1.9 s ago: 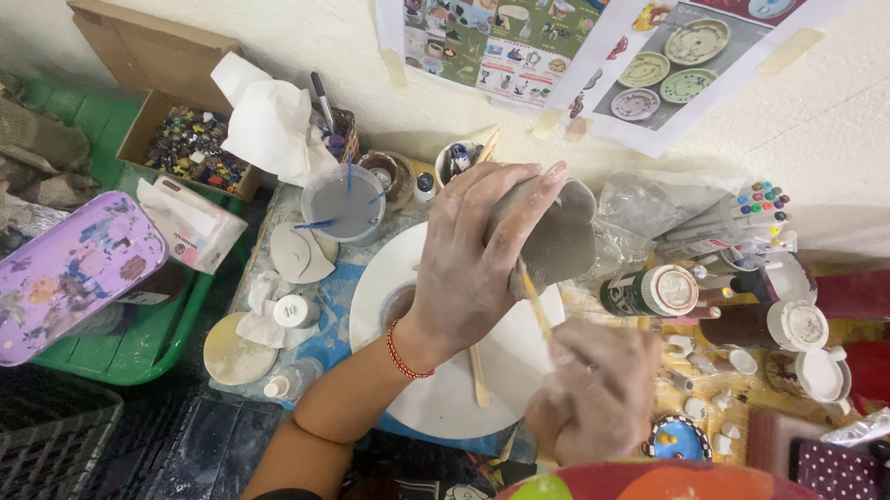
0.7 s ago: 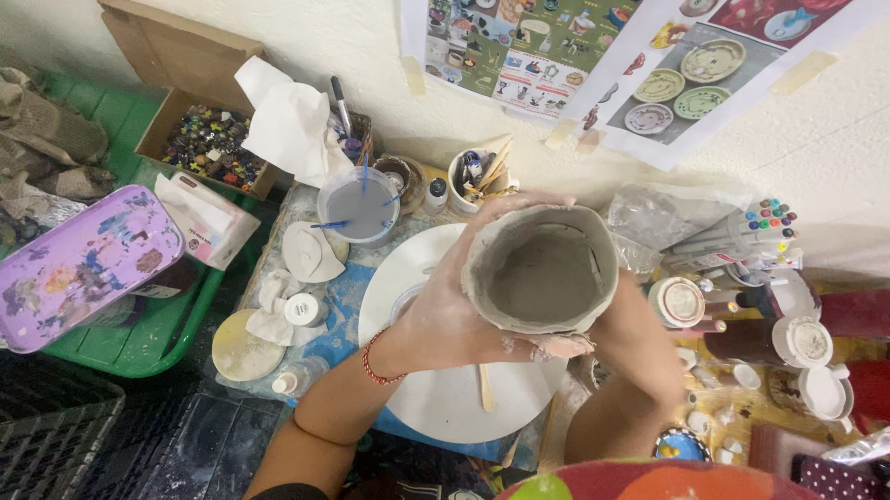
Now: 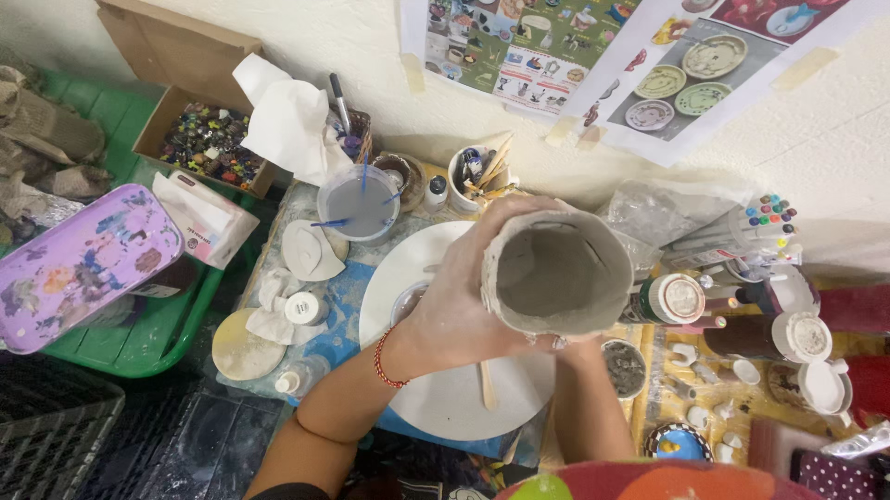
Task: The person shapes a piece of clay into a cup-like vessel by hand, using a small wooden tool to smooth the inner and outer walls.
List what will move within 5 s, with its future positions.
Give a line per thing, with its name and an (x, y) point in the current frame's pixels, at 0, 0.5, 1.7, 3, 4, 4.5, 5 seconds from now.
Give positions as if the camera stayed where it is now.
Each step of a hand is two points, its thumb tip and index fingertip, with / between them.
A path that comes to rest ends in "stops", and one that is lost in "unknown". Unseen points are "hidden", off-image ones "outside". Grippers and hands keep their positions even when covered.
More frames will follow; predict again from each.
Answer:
gray clay cup: (556, 274) (583, 293) (592, 318) (599, 322) (596, 317) (579, 286) (571, 286)
thin yellow sculpting tool: hidden (739, 281) (664, 293) (683, 312) (695, 316) hidden hidden
left hand: (564, 353)/(555, 220) (571, 355)/(585, 233) (583, 373)/(593, 267) (588, 373)/(602, 273) (590, 373)/(598, 269) (598, 364)/(574, 223) (574, 348)/(558, 231)
right hand: (503, 265)/(522, 230) (758, 265)/(773, 264) (651, 286)/(699, 290) (676, 307)/(722, 312) (703, 310)/(742, 316) (584, 287)/(590, 251) (543, 234)/(549, 229)

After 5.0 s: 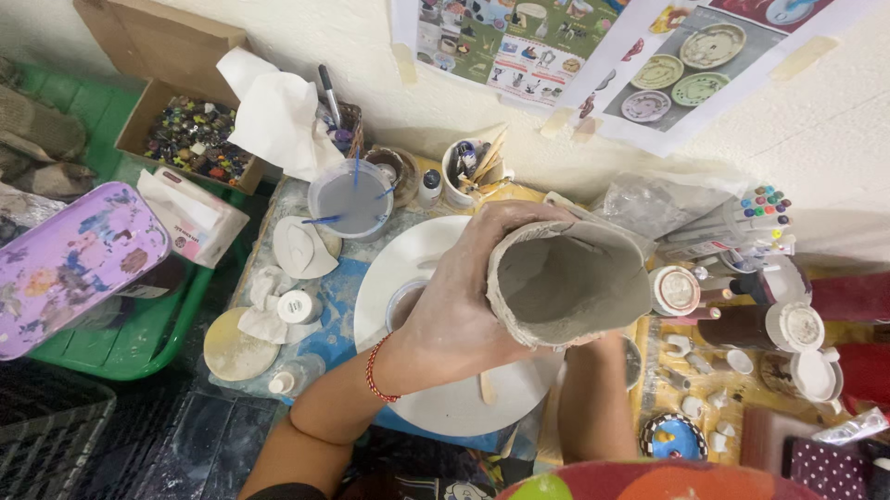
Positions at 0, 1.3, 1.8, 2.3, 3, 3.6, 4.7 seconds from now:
gray clay cup: (567, 281) (599, 309) (594, 302) (594, 303) (595, 312) (601, 310) (557, 401)
thin yellow sculpting tool: hidden (673, 292) (675, 292) (668, 299) (664, 297) (870, 414) (525, 324)
left hand: (573, 344)/(554, 226) (570, 357)/(591, 245) (576, 353)/(589, 243) (571, 357)/(591, 246) (577, 366)/(592, 259) (582, 388)/(602, 255) (553, 430)/(534, 361)
right hand: (539, 229)/(544, 223) (675, 290)/(704, 287) (702, 293)/(718, 288) (691, 297)/(703, 296) (688, 293)/(692, 290) outside/(840, 434) (581, 464)/(613, 375)

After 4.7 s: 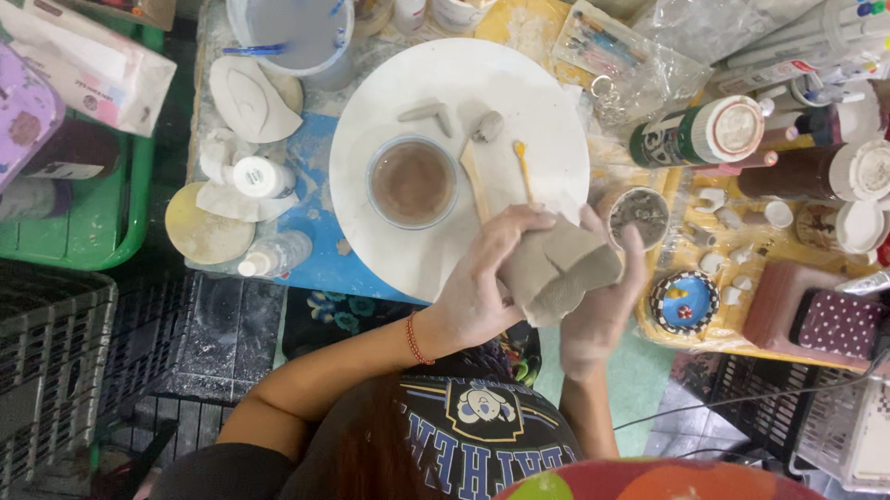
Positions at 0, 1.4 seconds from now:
gray clay cup: (559, 269) (561, 249)
left hand: (553, 299)/(533, 226) (488, 271)/(508, 205)
right hand: (584, 337)/(629, 236) (511, 272)/(578, 209)

